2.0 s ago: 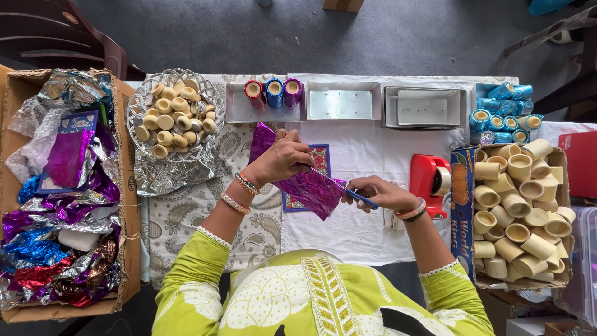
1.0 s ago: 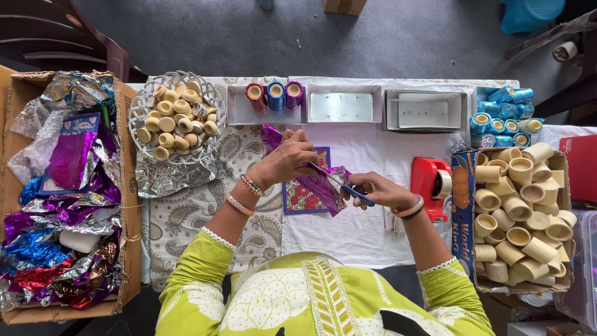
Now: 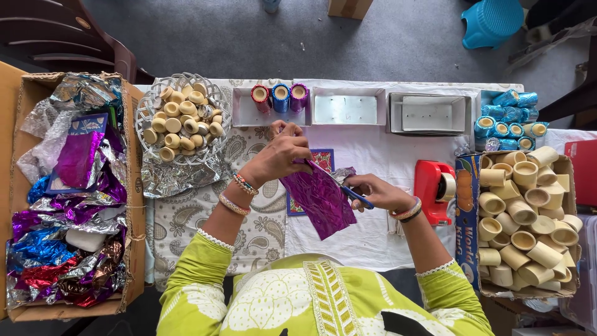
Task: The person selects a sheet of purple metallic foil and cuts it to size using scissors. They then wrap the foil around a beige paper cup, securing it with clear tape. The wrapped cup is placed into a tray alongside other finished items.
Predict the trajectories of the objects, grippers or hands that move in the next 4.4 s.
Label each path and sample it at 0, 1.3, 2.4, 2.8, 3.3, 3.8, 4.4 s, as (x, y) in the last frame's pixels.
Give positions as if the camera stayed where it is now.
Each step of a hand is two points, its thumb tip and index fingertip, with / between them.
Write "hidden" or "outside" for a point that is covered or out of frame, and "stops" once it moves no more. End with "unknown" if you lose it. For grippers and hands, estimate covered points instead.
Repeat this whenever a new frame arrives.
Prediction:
blue-handled scissors: (347, 190) (349, 193) (345, 192) (340, 190) (344, 189) (343, 193) (363, 173)
purple foil sheet: (317, 196) (321, 190) (320, 189) (325, 202) (328, 204) (327, 207) (324, 200)
left hand: (311, 174)/(307, 162) (303, 163)/(315, 133) (306, 171)/(317, 129) (311, 177)/(324, 138) (314, 180)/(331, 142) (315, 182)/(332, 145) (316, 178)/(323, 147)
right hand: (352, 206)/(344, 196) (352, 210)/(342, 197) (348, 213)/(334, 196) (344, 211)/(343, 197) (344, 211)/(340, 198) (349, 214)/(342, 202) (354, 187)/(353, 175)

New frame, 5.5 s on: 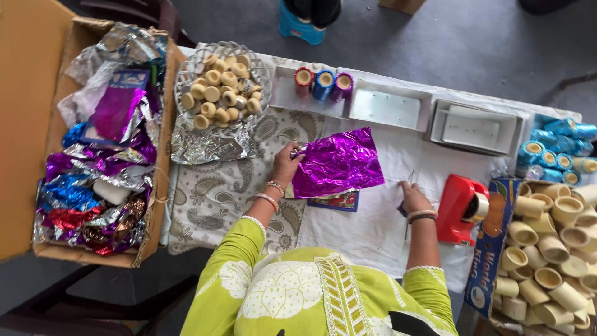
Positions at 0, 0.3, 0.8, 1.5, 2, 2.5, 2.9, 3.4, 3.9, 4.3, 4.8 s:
blue-handled scissors: (409, 191) (394, 198) stops
purple foil sheet: (338, 163) (337, 156) (309, 154) (231, 162) (233, 160) (222, 150) (211, 162) stops
purple foil piece with silver back: hidden (321, 192) (323, 185) (313, 165) (313, 165) (313, 165) (303, 164) (312, 166) (306, 172) (303, 191) (322, 193)
left hand: (304, 156)/(299, 149) (303, 154)/(298, 150) (277, 146)/(272, 143) (248, 161)/(231, 149) (227, 150)/(215, 139) (208, 134)/(206, 128) (217, 151)/(212, 143) (302, 197)/(305, 174) (283, 201)/(285, 193) (281, 221)/(287, 209) (289, 189)/(289, 186)
right hand: (407, 202)/(402, 183) (399, 183)/(398, 173) (333, 183)/(342, 167) (270, 138)/(272, 131) (251, 110)/(257, 100) (251, 111)/(257, 103) (297, 143)/(299, 133) (336, 193)/(343, 172) (333, 202)/(337, 185) (331, 224)/(332, 204) (361, 195)/(360, 194)

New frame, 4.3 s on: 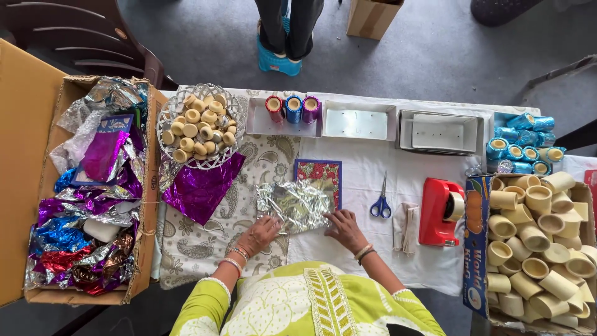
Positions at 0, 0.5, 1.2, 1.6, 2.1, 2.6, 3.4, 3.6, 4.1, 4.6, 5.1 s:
blue-handled scissors: (382, 201) (382, 201) (382, 201) (382, 201) (382, 201) (382, 201) (369, 211) (358, 214) (353, 221) (357, 206) (354, 199)
purple foil piece with silver back: (295, 205) (313, 204) (314, 190) (317, 193) (322, 199) (314, 206) (306, 204) (310, 203) (306, 181) (295, 180) (296, 180)
left hand: (276, 237)/(281, 224) (279, 204)/(279, 200) (315, 211)/(321, 194) (296, 217)/(302, 196) (324, 219)/(321, 198) (309, 199)/(311, 185) (295, 195)/(278, 184) (291, 189)/(286, 185) (302, 157)/(309, 151) (328, 202)/(334, 183) (328, 204)/(334, 183)
right hand: (325, 234)/(324, 214) (350, 202)/(349, 200) (348, 165)/(349, 165) (352, 168)/(354, 167) (361, 215)/(368, 210) (379, 215)/(382, 211) (368, 222)/(369, 212) (359, 226)/(359, 213) (350, 230)/(351, 219) (355, 214)/(355, 208) (349, 208)/(350, 199)

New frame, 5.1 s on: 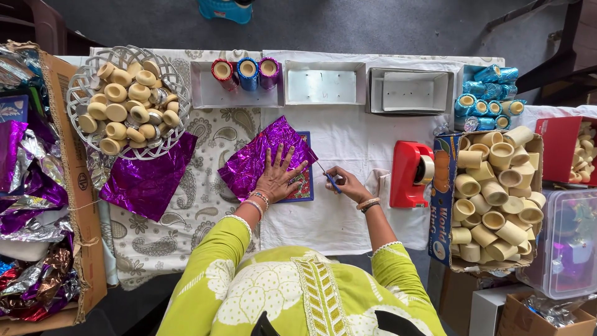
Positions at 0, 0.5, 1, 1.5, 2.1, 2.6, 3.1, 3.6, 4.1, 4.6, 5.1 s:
blue-handled scissors: (329, 177) (326, 173) (329, 171) (328, 178) (324, 173) (325, 172) (326, 172) (327, 175) (324, 171) (324, 171) (342, 166)
right hand: (325, 187)/(326, 177) (322, 185)/(324, 173) (325, 179)/(327, 171) (324, 191)/(328, 180) (318, 186)/(327, 172) (317, 185)/(326, 170) (318, 186)/(326, 171) (319, 188)/(328, 174) (316, 187)/(324, 171) (315, 186)/(325, 171) (328, 175)/(343, 161)

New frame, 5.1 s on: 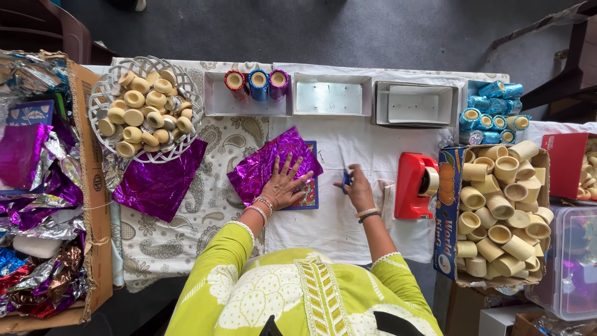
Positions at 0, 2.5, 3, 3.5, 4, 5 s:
blue-handled scissors: (345, 174) (338, 187) stops
purple foil piece with silver back: (273, 167) (230, 229) stops
beige paper tube: hidden hidden (248, 177) (276, 174) (272, 174) (266, 172)
small white cloth: (387, 200) (387, 190) (379, 191) (281, 175) (265, 163) (288, 209)
left hand: (306, 192)/(311, 170) outside (259, 196)/(255, 171) (283, 188)/(279, 168) (267, 157)/(278, 147) (255, 152)/(246, 151)
right hand: (333, 183)/(348, 170) (376, 191)/(380, 179) (383, 201)/(390, 188) (285, 172)/(283, 162) (272, 167)/(274, 149) (279, 183)/(272, 187)

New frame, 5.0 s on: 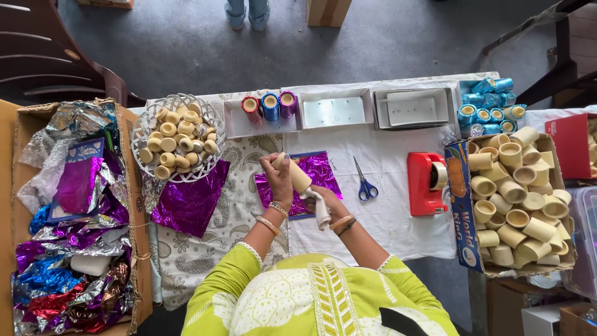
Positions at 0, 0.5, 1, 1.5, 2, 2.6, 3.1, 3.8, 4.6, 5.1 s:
purple foil piece with silver back: (303, 182) (303, 182) (303, 182) (303, 182) (299, 170) (308, 170) (306, 179) stops
beige paper tube: (297, 175) (289, 176) (304, 178) (290, 181) (294, 185) (306, 183) (302, 187) stops
small white cloth: (319, 208) (308, 180) (328, 201) (384, 187) (393, 187) stops
left hand: (286, 156)/(276, 158) (278, 162)/(275, 160) (301, 179)/(294, 164) (300, 183)/(284, 177) (305, 185)/(283, 179) (308, 180)/(291, 166) (303, 185)/(291, 173) (304, 189)/(293, 187) (279, 205)/(282, 198) (292, 212)/(295, 208)
right hand: (307, 187)/(300, 191) (318, 182)/(313, 173) (325, 178)/(316, 182) (383, 184)/(387, 186) (323, 176)/(330, 165) (326, 206)/(344, 193) (329, 182)/(339, 175) (327, 177)/(330, 167) (319, 197)/(310, 184) (318, 197)/(311, 185)

